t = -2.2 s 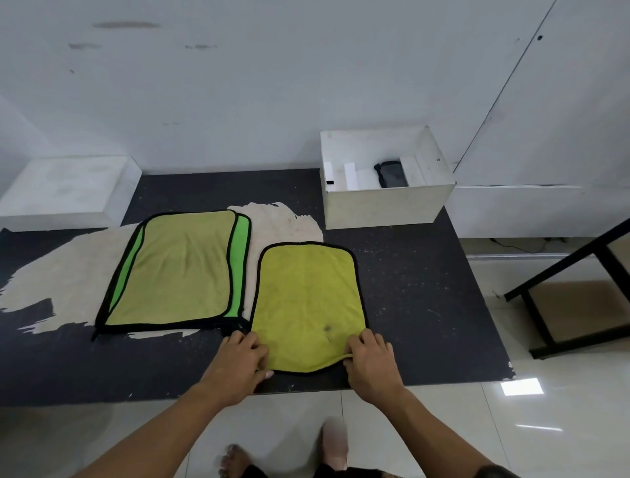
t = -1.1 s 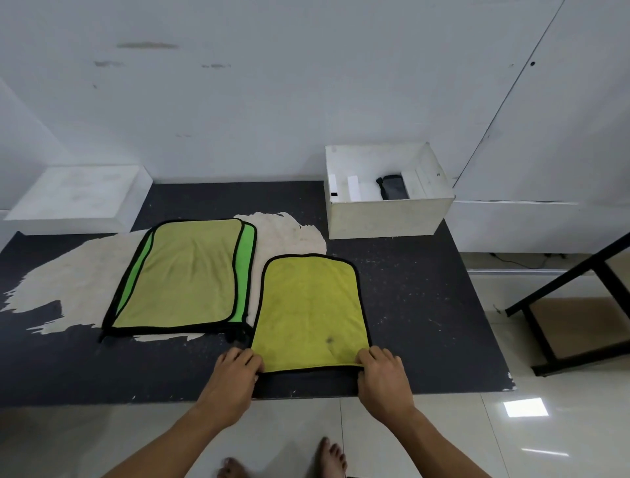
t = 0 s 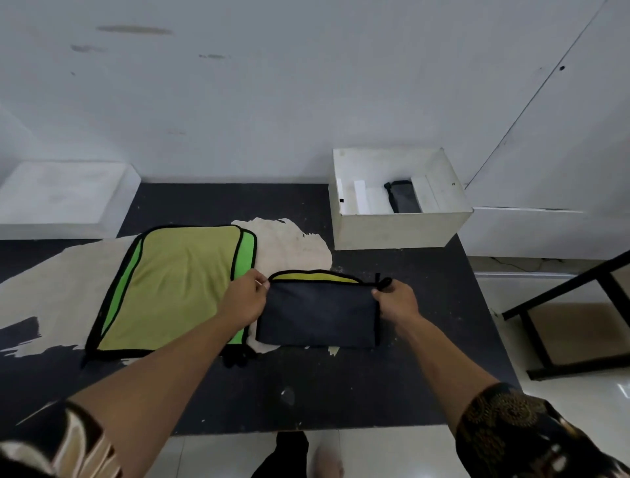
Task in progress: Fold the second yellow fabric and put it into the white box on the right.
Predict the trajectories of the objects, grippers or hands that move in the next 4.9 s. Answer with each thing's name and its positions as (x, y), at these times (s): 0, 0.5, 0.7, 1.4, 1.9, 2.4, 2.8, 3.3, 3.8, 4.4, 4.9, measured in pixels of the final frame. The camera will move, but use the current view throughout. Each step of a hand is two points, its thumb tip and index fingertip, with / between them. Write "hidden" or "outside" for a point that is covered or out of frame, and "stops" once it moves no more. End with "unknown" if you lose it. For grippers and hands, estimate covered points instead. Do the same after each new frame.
yellow cloth with gray back: (319, 310) (320, 310) (320, 309) (318, 303) (319, 302) (319, 303) (349, 327) (351, 334) (353, 337) (362, 337) (338, 333)
left hand: (265, 283)/(265, 285) (279, 295)/(266, 283) (270, 288)/(268, 293) (272, 309)/(259, 301) (266, 311)/(261, 311) (264, 314)/(266, 330) (285, 345)/(285, 334) (299, 352)/(286, 337) (305, 343)/(299, 328) (366, 308)/(354, 300) (335, 311)/(338, 308)
right hand: (373, 289)/(374, 290) (369, 287)/(370, 289) (372, 286)/(371, 286) (368, 301)/(384, 292) (370, 308)/(374, 319) (367, 321)/(375, 324) (413, 350)/(413, 349) (406, 346)/(411, 356) (395, 335)/(404, 343) (398, 318)/(396, 316) (340, 354)/(348, 334)

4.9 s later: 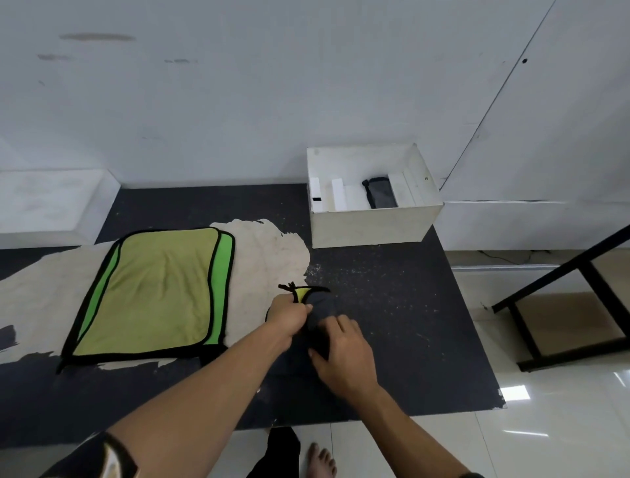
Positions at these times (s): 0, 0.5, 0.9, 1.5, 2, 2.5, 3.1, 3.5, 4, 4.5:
yellow cloth with gray back: (311, 330) (293, 327) (291, 326) (296, 331) (295, 333) (291, 335) (306, 334) (327, 333) (333, 334) (337, 343)
left hand: (309, 308)/(312, 306) (272, 309)/(271, 309) (270, 306)/(274, 306) (272, 334)/(270, 310) (271, 346)/(258, 300) (262, 338)/(249, 307) (280, 337)/(268, 318) (304, 338)/(294, 316) (316, 344)/(323, 317) (354, 311)/(335, 316)
right hand: (312, 351)/(320, 330) (278, 381)/(296, 355) (299, 366)/(293, 358) (300, 383)/(293, 375) (300, 379)/(288, 359) (305, 354)/(310, 340) (329, 333)/(330, 327) (348, 333)/(364, 319) (352, 345)/(361, 342) (358, 346)/(358, 328)

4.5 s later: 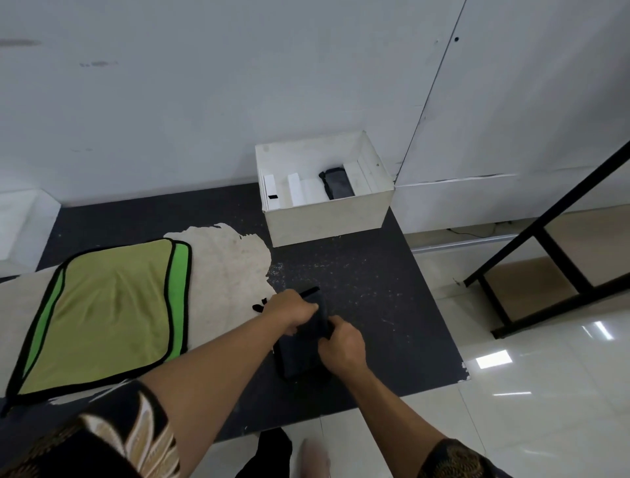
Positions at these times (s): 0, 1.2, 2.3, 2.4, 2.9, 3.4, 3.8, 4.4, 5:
yellow cloth with gray back: (303, 340) (291, 331) (285, 333) (285, 333) (281, 331) (282, 334) (269, 318) (239, 244) (310, 154)
left hand: (317, 305)/(299, 313) (276, 300)/(273, 310) (282, 325)/(267, 331) (278, 329)/(269, 335) (275, 331)/(269, 335) (268, 346)/(267, 347) (259, 309)/(254, 315) (232, 223)/(223, 220) (296, 159)/(293, 145)
right hand: (324, 339)/(324, 322) (303, 381)/(293, 358) (294, 328)/(304, 319) (290, 332)/(302, 319) (284, 330)/(296, 322) (287, 337)/(298, 328) (266, 319)/(274, 307) (251, 226)/(252, 227) (312, 144)/(316, 137)

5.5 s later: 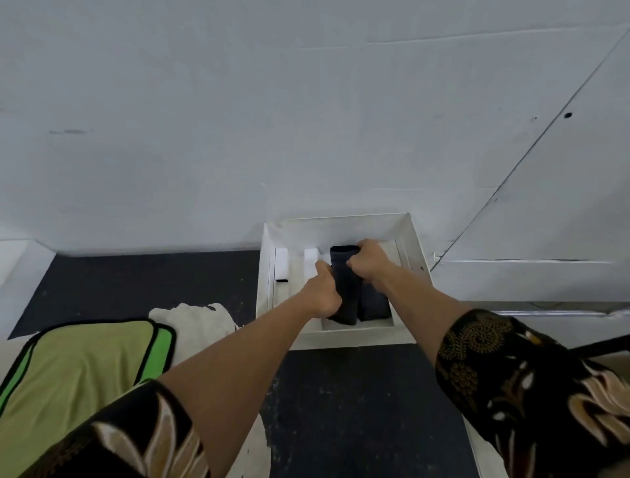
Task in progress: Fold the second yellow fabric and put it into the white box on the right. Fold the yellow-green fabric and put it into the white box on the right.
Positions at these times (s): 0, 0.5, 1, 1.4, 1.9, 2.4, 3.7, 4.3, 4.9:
yellow cloth with gray back: (345, 284) (343, 288) (343, 302) (338, 299) (317, 290) stops
yellow-green cloth with gray back: (74, 384) (74, 384) (74, 384) (74, 384) (74, 384) (74, 384) (74, 384) (116, 386) (116, 385)
left hand: (334, 296)/(328, 270) (333, 301)/(338, 266) (320, 307)/(318, 303) (313, 295)/(314, 275) (288, 289)/(284, 263) (74, 387)/(71, 340) outside outside outside
right hand: (354, 264)/(350, 260) (349, 266)/(352, 249) (334, 280)/(340, 283) (316, 289)/(336, 293) (294, 280)/(312, 251) (110, 387)/(155, 329) outside/(89, 470) outside/(125, 463) (112, 469)/(127, 448)

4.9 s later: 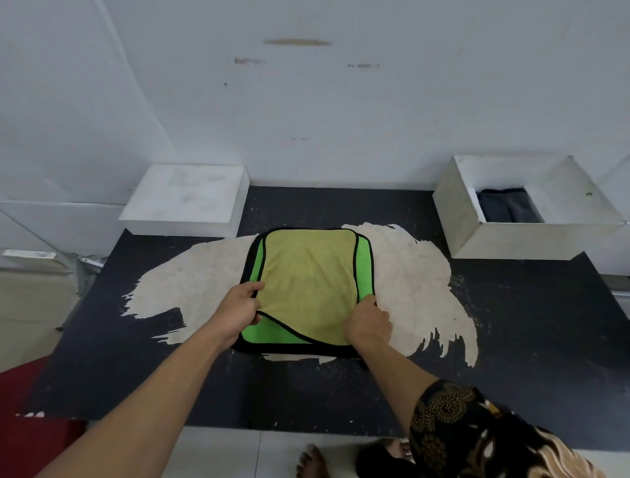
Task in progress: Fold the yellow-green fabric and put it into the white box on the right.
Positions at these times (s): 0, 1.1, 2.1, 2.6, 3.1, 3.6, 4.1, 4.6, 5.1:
yellow-green cloth with gray back: (308, 284) (311, 288) (311, 282) (331, 271) (417, 249) (442, 325) (461, 334) (458, 340) (462, 343)
left hand: (254, 306)/(262, 285) (253, 308)/(268, 295) (254, 288)/(265, 286) (277, 253)/(295, 238) (366, 228)/(371, 216) (405, 335)/(384, 303) (408, 370)/(422, 360) (402, 384)/(404, 364) (406, 390)/(402, 370)
right hand: (357, 319)/(362, 309) (378, 315)/(361, 299) (365, 293)/(360, 287) (392, 276)/(381, 257) (497, 249)/(491, 226) (509, 355)/(505, 334) (553, 380)/(542, 360) (547, 390)/(538, 373) (554, 391)/(545, 372)

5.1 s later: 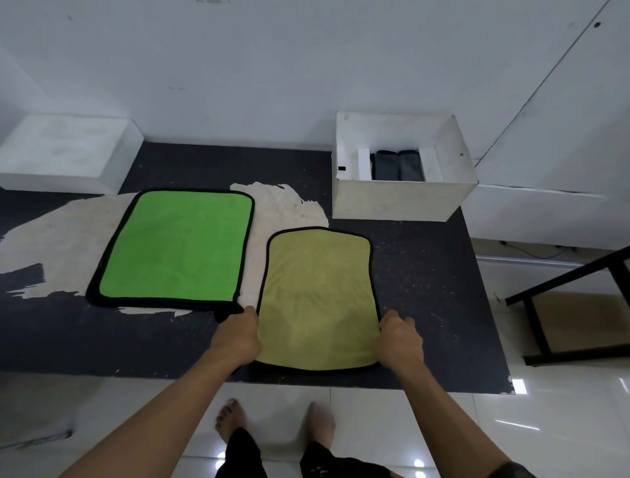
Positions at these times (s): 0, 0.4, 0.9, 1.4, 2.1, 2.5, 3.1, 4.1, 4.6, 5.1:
yellow-green cloth with gray back: (318, 298) (318, 298) (317, 300) (318, 294) (321, 289) (322, 286) (321, 282) (319, 267) (321, 264) (321, 259)
left hand: (249, 339)/(254, 322) (271, 332)/(275, 321) (266, 366)/(271, 356) (260, 345)/(266, 344) (270, 336)/(264, 346) (267, 334)/(261, 345) (254, 317)/(254, 315) (275, 247)/(272, 249) (274, 240)/(273, 244) (278, 252)/(265, 254)
right hand: (386, 339)/(387, 323) (366, 333)/(366, 319) (342, 376)/(344, 350) (336, 363)/(346, 350) (338, 353)/(346, 344) (355, 359)/(352, 346) (363, 320)/(362, 317) (368, 265)/(371, 267) (366, 248)/(367, 251) (368, 253)/(380, 244)

